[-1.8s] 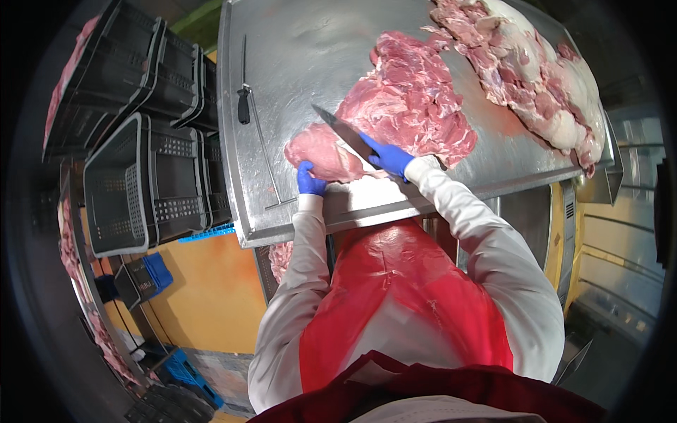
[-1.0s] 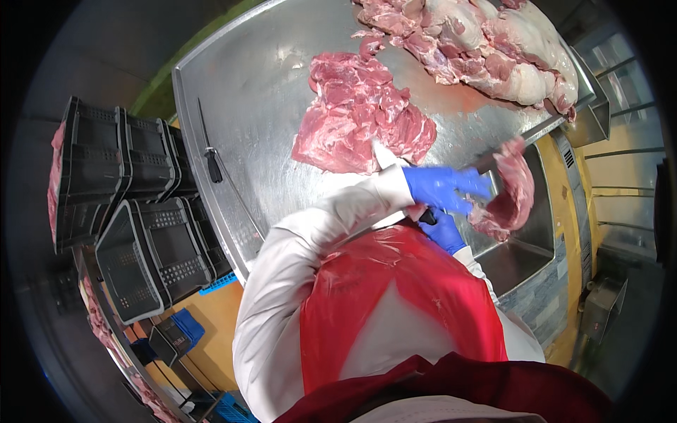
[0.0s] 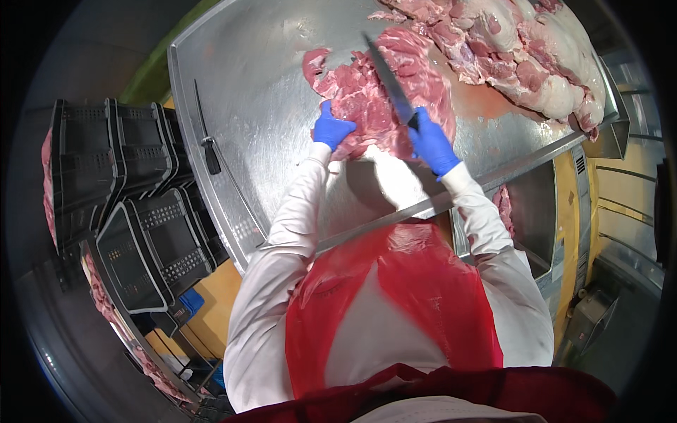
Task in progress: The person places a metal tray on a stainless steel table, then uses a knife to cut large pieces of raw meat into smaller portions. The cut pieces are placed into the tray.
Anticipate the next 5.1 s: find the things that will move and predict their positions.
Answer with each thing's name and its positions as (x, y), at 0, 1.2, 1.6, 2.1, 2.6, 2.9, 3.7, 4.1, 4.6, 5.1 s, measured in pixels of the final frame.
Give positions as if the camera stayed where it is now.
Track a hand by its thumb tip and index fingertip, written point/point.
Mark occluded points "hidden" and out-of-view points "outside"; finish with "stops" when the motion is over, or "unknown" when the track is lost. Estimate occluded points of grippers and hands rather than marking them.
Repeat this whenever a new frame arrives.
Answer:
large butcher knife with black handle: (400, 102) (384, 143) (424, 207) (394, 150) (375, 153) (372, 152) (379, 189) (370, 195) (392, 200) (445, 192)
large slab of raw meat: (389, 95) (397, 119) (399, 120) (400, 128) (400, 128) (400, 128) (400, 128) (400, 128) (400, 128) (385, 125)
ragged dark red meat piece: hidden hidden hidden (353, 143) (345, 152) (341, 159) (352, 195) (364, 212) (544, 226) (499, 231)
left hand: (352, 122)/(331, 99) (349, 128)/(327, 118) (338, 140)/(320, 126) (349, 117)/(341, 111) (333, 117)/(331, 112) (322, 130)/(318, 127) (349, 182)/(337, 171) (371, 171)/(374, 149) (579, 271)/(581, 268) (368, 147)/(346, 121)
right hand: (413, 125)/(417, 112) (394, 170)/(400, 156) (439, 224)/(440, 211) (410, 181)/(406, 146) (388, 161)/(374, 132) (394, 172)/(378, 146) (388, 198)/(374, 170) (382, 218)/(369, 199) (431, 247)/(424, 240) (448, 215)/(453, 193)

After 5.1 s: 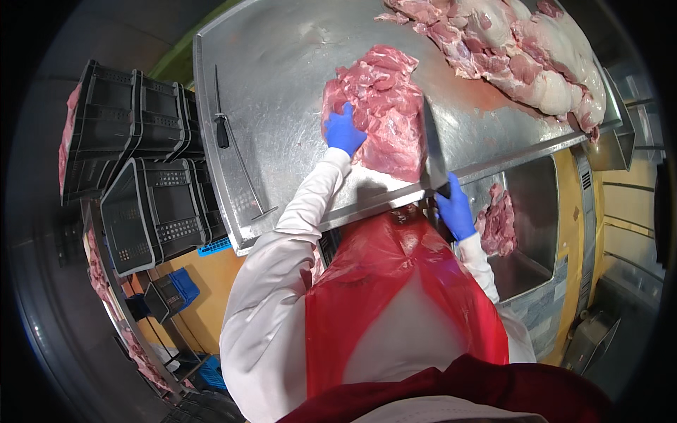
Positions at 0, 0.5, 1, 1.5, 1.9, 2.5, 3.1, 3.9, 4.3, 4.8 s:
large butcher knife with black handle: (436, 169) (400, 99) (402, 155) (423, 127) (372, 70) (404, 144) (430, 155) (415, 129) (420, 171) (355, 164)
large slab of raw meat: (381, 111) (405, 98) (409, 95) (398, 93) (401, 88) (403, 89) (413, 103) (401, 104) stops
broad lean meat piece: hidden hidden hidden hidden hidden hidden (366, 124) (358, 133) (361, 108) (589, 198)
left hand: (365, 130)/(345, 105) (384, 115)/(372, 100) (386, 112)/(373, 99) (375, 110)/(364, 96) (373, 114)/(363, 101) (363, 113)/(362, 107) (345, 98)/(336, 98) (376, 89)/(362, 87) (385, 72)/(381, 63) (577, 216)/(585, 205)
right hand: (439, 193)/(444, 171) (408, 131)/(408, 117) (402, 172)/(408, 161) (434, 158)/(433, 145) (388, 94)/(386, 87) (412, 164)/(414, 156) (449, 189)/(446, 158) (431, 135)/(408, 113) (444, 181)/(419, 154) (407, 196)/(405, 181)

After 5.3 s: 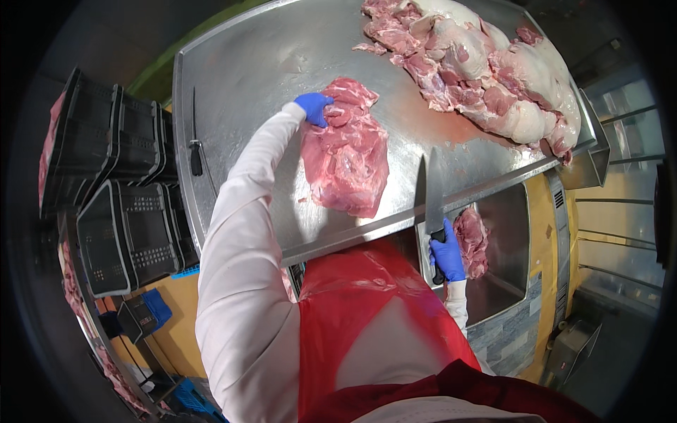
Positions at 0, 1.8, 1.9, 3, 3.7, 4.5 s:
large butcher knife with black handle: (435, 211) (372, 133) (371, 139) (364, 193) (365, 211) (344, 131)
large slab of raw meat: (346, 148) (402, 118) (399, 116) (387, 139) stops
small red meat piece with fat edge: hidden (354, 132) (353, 132) (327, 144) (297, 153) (289, 191)
left hand: (323, 121)/(333, 102) (353, 124)/(348, 121) (351, 120)/(346, 118) (312, 139)/(308, 132) (287, 158)/(287, 145) (269, 183)/(265, 161)
right hand: (433, 241)/(443, 216) (374, 159)/(378, 149) (373, 160)/(377, 150) (370, 213)/(374, 201) (381, 226)/(379, 228) (350, 151)/(347, 149)

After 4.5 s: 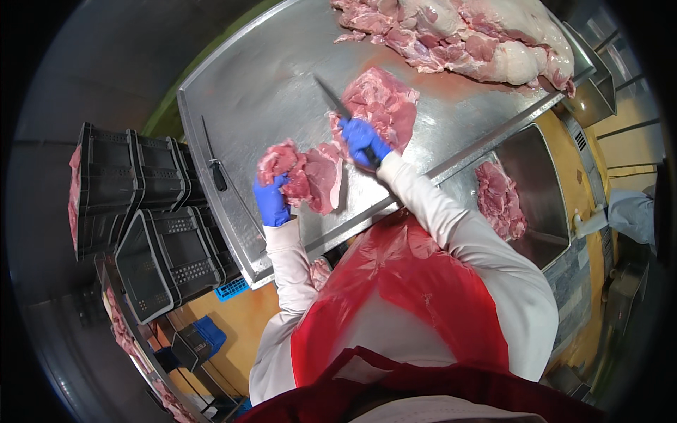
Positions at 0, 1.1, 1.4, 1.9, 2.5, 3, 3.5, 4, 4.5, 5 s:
large butcher knife with black handle: (342, 111) (473, 139) (457, 154) (460, 155) (402, 141) (397, 143) (380, 126) (402, 151) (397, 162) (405, 155)
large slab of raw meat: (381, 108) (376, 95) (374, 87) (383, 89) (374, 95) (351, 94) (357, 97) (370, 107) (363, 100) (363, 100)
left hand: (284, 173)/(275, 154) (393, 130)/(398, 122) (390, 124)/(394, 117) (393, 128)/(399, 120) (364, 139)/(357, 118) (373, 145)/(359, 123) (368, 153)/(359, 134) (357, 156)/(355, 154) (355, 158)/(353, 161) (336, 137)/(336, 128)
right hand: (352, 128)/(349, 127) (467, 171)/(468, 159) (458, 183)/(458, 167) (461, 182)/(460, 169) (419, 167)/(419, 148) (413, 171)/(414, 150) (396, 141)/(393, 130) (417, 177)/(415, 160) (401, 176)/(402, 160) (420, 177)/(422, 164)

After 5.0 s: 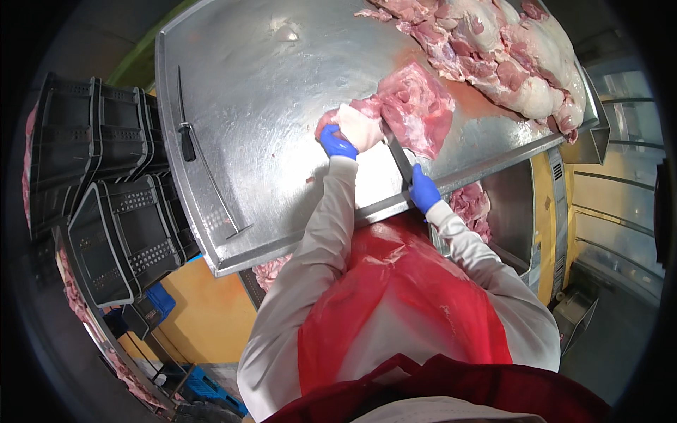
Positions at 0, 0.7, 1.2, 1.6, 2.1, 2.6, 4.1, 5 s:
large butcher knife with black handle: (400, 157) (369, 126) (370, 136) (380, 166) (430, 194) hidden (373, 130) (358, 115)
large slab of raw meat: (417, 108) (417, 108) (417, 108) (417, 108) (417, 108) (415, 113) (348, 108) (360, 111)
meat piece with white fat patch: (352, 126) (330, 127) (329, 125) (336, 145) (514, 207) hidden hidden hidden
left hand: (333, 124)/(333, 113) (350, 131)/(337, 117) (345, 127)/(336, 124) (340, 144)/(342, 143) (473, 119)/(460, 98) (373, 62)/(368, 65) (361, 133)/(341, 121) (322, 133)/(317, 125)
right hand: (411, 183)/(416, 170) (380, 154)/(383, 140) (377, 157)/(378, 149) (392, 191)/(393, 186) (434, 227)/(435, 214) (441, 139)/(440, 130) (384, 163)/(387, 144) (373, 146)/(370, 134)

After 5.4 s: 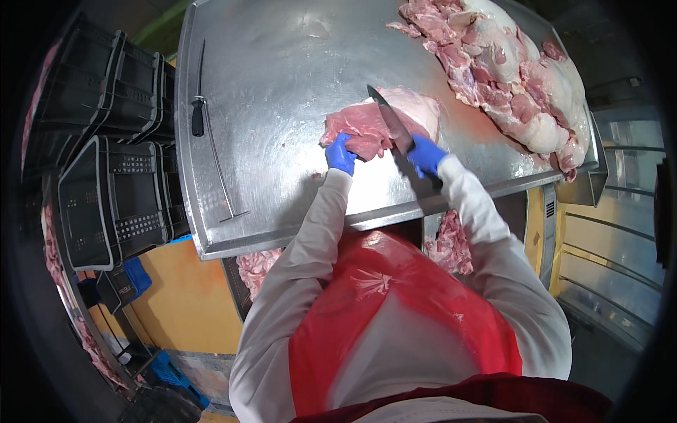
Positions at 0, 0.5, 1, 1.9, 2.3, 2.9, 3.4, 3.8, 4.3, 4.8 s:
large butcher knife with black handle: (400, 133) (390, 145) (394, 168) (405, 177) (432, 179) (464, 175) (438, 202) (439, 193) (467, 208) (458, 187)
large slab of raw meat: (400, 118) (399, 113) (399, 113) (399, 113) (395, 118) (433, 123) (405, 159) (414, 152) (430, 154) (434, 139)
thick meat slice with pale skin: (358, 129) (341, 126) (311, 128) (518, 233) (482, 234) stops
left hand: (346, 136)/(344, 130) (327, 132)/(332, 128) (300, 134)/(298, 121) (501, 257)/(521, 225) (394, 100)/(378, 92) (442, 137)/(440, 132) (395, 137)/(389, 129) (421, 136)/(416, 120) (416, 169)/(437, 151) (433, 129)/(425, 111)
right hand: (406, 157)/(404, 156) (400, 159)/(401, 154) (412, 182)/(411, 175) (408, 207)/(410, 194) (429, 210)/(431, 199) (454, 200)/(458, 190) (436, 230)/(438, 215) (438, 215)/(439, 206) (458, 234)/(462, 225) (453, 217)/(466, 202)

